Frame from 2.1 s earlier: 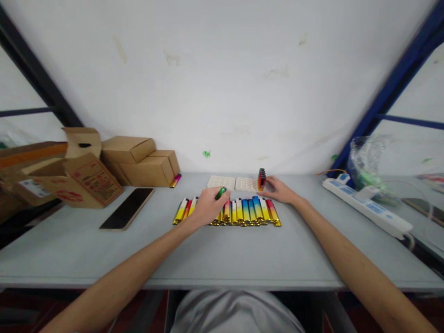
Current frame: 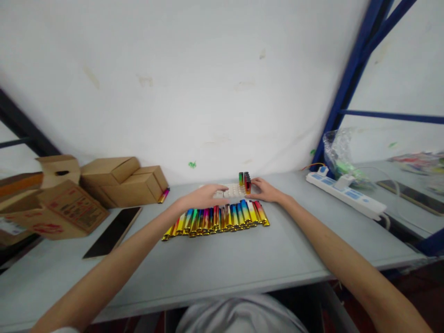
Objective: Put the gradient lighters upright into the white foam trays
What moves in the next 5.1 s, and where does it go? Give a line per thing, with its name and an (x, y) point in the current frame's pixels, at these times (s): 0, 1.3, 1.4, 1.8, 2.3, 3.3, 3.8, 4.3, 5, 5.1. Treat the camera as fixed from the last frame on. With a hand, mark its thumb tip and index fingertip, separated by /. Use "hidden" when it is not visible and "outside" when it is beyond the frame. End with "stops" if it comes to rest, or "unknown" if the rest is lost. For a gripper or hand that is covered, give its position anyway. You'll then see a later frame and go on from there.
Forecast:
red-gold gradient lighter: hidden (217, 184) (219, 184) (213, 189) (210, 197) (232, 178) (237, 182) stops
left hand: (228, 201)/(229, 190) (222, 188)/(216, 172) (225, 188)/(220, 175) (222, 190)/(220, 193) (218, 192)/(213, 208) (236, 179)/(237, 177) (240, 186)/(239, 180) (242, 186)/(240, 182) (241, 189)/(238, 187) (238, 188)/(236, 188)

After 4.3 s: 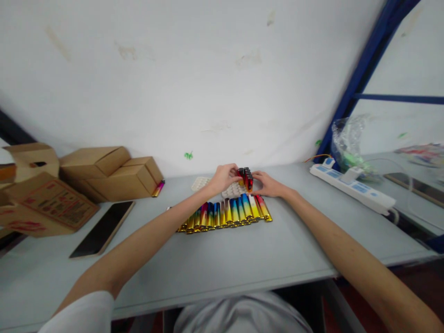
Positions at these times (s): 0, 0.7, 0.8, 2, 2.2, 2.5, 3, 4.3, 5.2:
white-gold gradient lighter: hidden hidden hidden (214, 186) (214, 185) (208, 183) (203, 190) (237, 173) (240, 176)
left hand: (243, 179)/(240, 175) (241, 182)/(238, 181) (237, 181)/(236, 181) (220, 194)/(223, 187) (218, 190)/(214, 176) (217, 186)/(215, 183) (212, 185)/(205, 201) (242, 176)/(239, 171) (243, 182)/(238, 177)

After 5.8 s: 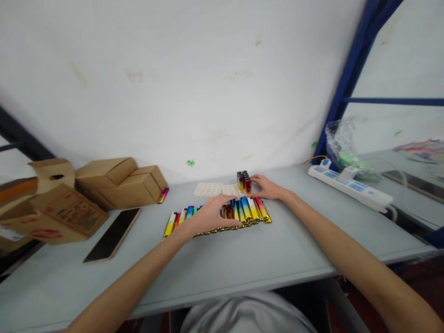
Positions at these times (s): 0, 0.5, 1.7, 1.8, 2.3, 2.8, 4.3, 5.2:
blue-gold gradient lighter: hidden (221, 191) (212, 202) (211, 202) (226, 187) (239, 181) (241, 185) (241, 185)
left hand: (240, 223)/(238, 199) (226, 196)/(230, 187) (221, 199)/(212, 212) (220, 199)/(212, 212) (227, 187)/(227, 188) (241, 181)/(241, 177) (255, 224)/(254, 197) (223, 197)/(220, 192)

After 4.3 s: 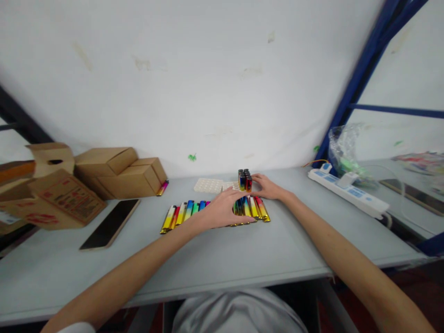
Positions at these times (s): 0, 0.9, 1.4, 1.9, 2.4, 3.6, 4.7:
blue-gold gradient lighter: hidden (216, 191) (208, 192) (208, 195) (207, 194) (241, 179) (243, 182)
left hand: (254, 222)/(254, 196) (224, 194)/(221, 189) (208, 181)/(211, 198) (210, 184)/(208, 202) (208, 183)/(209, 200) (250, 182)/(241, 179) (249, 193)/(239, 186)

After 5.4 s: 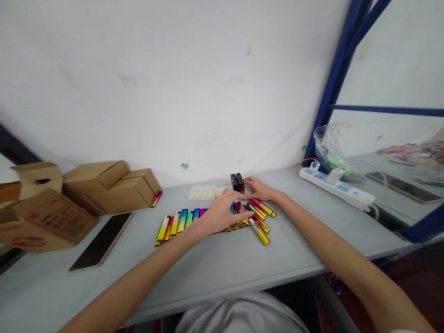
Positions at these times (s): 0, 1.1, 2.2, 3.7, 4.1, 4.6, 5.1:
white-gold gradient lighter: (259, 232) (241, 222) (215, 208) (216, 181) (227, 179) stops
left hand: (254, 217)/(250, 203) (242, 231)/(241, 216) (224, 204)/(221, 204) (223, 175)/(221, 178) (231, 175)/(228, 174) (231, 183)/(229, 180) (260, 226)/(255, 215)

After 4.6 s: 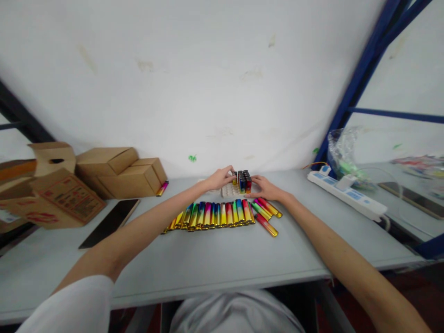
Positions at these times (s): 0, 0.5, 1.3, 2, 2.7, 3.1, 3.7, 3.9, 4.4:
red-gold gradient lighter: (266, 225) (266, 225) (253, 220) (222, 198) (214, 201) (215, 203) (224, 185) (227, 180) (234, 179)
left hand: (237, 179)/(235, 177) (265, 225)/(261, 213) (259, 223)/(257, 218) (229, 198)/(227, 197) (223, 196)/(213, 213) (222, 201)/(215, 214) unknown

